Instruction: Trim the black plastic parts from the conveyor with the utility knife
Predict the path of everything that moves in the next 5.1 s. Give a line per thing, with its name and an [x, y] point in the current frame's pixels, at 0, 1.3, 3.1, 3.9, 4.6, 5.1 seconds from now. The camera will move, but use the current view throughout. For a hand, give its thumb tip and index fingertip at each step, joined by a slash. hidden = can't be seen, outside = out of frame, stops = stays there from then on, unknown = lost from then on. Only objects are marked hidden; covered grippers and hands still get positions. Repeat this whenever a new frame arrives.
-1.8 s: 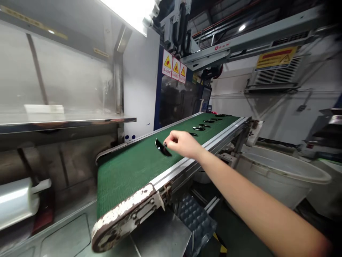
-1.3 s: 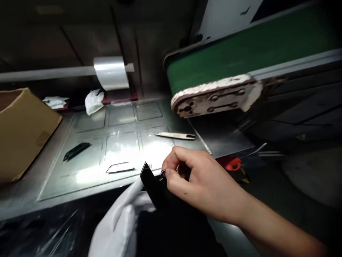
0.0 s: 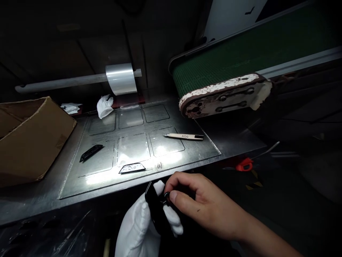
glossy black plastic part: [157, 210] [154, 218] [164, 250] [170, 236] [166, 230] [168, 239]
left hand: [146, 196]/[159, 183] [153, 200]/[168, 207] [160, 237]/[178, 211] [153, 226]/[178, 210] [162, 210]/[154, 184] [143, 196]/[148, 188]
right hand: [169, 191]/[168, 199] [171, 209]/[166, 203] [200, 256]/outside [188, 219]/[187, 230] [182, 221]/[184, 230] [183, 228]/[184, 237]

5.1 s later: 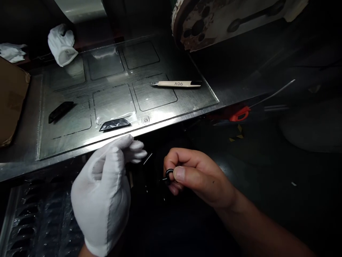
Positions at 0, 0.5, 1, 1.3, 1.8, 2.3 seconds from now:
glossy black plastic part: [153, 182] [155, 185] [156, 185] [155, 179] [152, 173] [137, 162]
orange air blow gun: [239, 114] [239, 114] [239, 114] [239, 114] [239, 114] [232, 165]
left hand: [119, 147]/[128, 140] [124, 147]/[129, 135] [132, 150]/[138, 140] [144, 178]/[163, 158] [144, 175]/[153, 162] [134, 161]/[139, 158]
right hand: [169, 173]/[170, 179] [169, 174]/[171, 182] [170, 174]/[171, 181] [166, 170]/[166, 175] [222, 114]/[220, 117] [237, 174]/[225, 173]

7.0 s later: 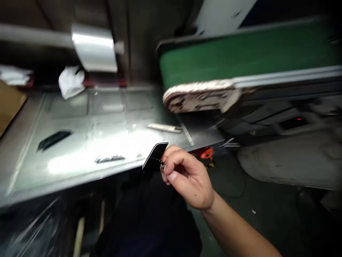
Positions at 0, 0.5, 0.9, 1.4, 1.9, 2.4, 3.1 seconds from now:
glossy black plastic part: [154, 157] [136, 220] [141, 218] [144, 211] [139, 219] [135, 218] [137, 221]
right hand: [169, 174]/[168, 175] [149, 228]/[148, 232] [152, 228]/[154, 226] [155, 212]/[154, 204] [154, 222]/[149, 221] [150, 218]/[145, 208] [146, 219]/[151, 224]

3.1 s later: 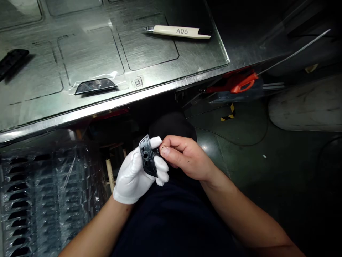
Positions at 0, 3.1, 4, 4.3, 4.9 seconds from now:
glossy black plastic part: [148, 156] [123, 143] [114, 163] [116, 164] [117, 163]
cream utility knife marked A06: [178, 31] [172, 42] [148, 151] [150, 157] [151, 157]
left hand: [139, 152]/[158, 140] [114, 137]/[126, 127] [95, 161]/[132, 141] [96, 161]/[133, 142] [103, 158]/[134, 140]
right hand: [159, 154]/[166, 159] [170, 25]/[164, 34] [140, 158]/[132, 155] [143, 165]/[132, 157] [144, 164]/[135, 156]

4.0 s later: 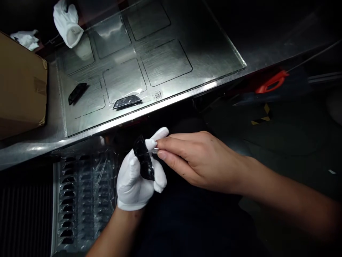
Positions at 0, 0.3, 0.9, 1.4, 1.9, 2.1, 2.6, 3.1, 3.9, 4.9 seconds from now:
glossy black plastic part: [144, 158] [145, 159] [146, 158] [150, 159] [151, 158] [151, 158] [156, 156] [159, 155] [144, 150] [140, 149]
cream utility knife marked A06: [168, 152] [170, 158] [171, 157] [175, 159] [176, 157] [176, 159] [187, 137] [180, 140] [187, 141] [180, 151]
left hand: [131, 155]/[156, 141] [132, 155]/[157, 143] [136, 153]/[158, 141] [139, 154]/[160, 144] [139, 152]/[163, 142] [140, 152]/[162, 142] [150, 156]/[164, 142] [159, 154]/[166, 143] [137, 149]/[145, 136] [139, 148]/[141, 137]
right hand: [162, 156]/[155, 155] [165, 162]/[154, 157] [166, 162]/[157, 156] [169, 167]/[157, 158] [171, 163]/[161, 157] [171, 166]/[159, 159] [187, 142]/[167, 130] [176, 140]/[164, 134] [185, 148]/[177, 143] [182, 153]/[176, 152]

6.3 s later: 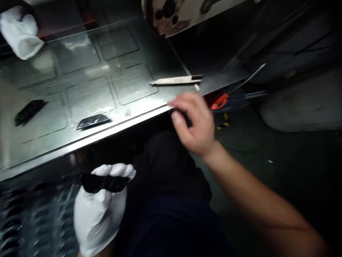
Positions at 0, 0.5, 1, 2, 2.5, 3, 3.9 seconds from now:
glossy black plastic part: [105, 183] [141, 166] [127, 162] [129, 165] [130, 167] [118, 167] [87, 107]
orange air blow gun: [219, 102] [221, 101] [176, 171] [232, 134] [219, 104] [224, 97] hidden
left hand: [106, 186]/[105, 169] [144, 163]/[140, 158] [124, 161]/[127, 161] unknown
right hand: [174, 118]/[166, 104] [214, 100]/[210, 102] [181, 178]/[177, 168] [225, 142]/[218, 135] [206, 109]/[208, 112] [135, 176]/[130, 170] [105, 104]/[109, 103]

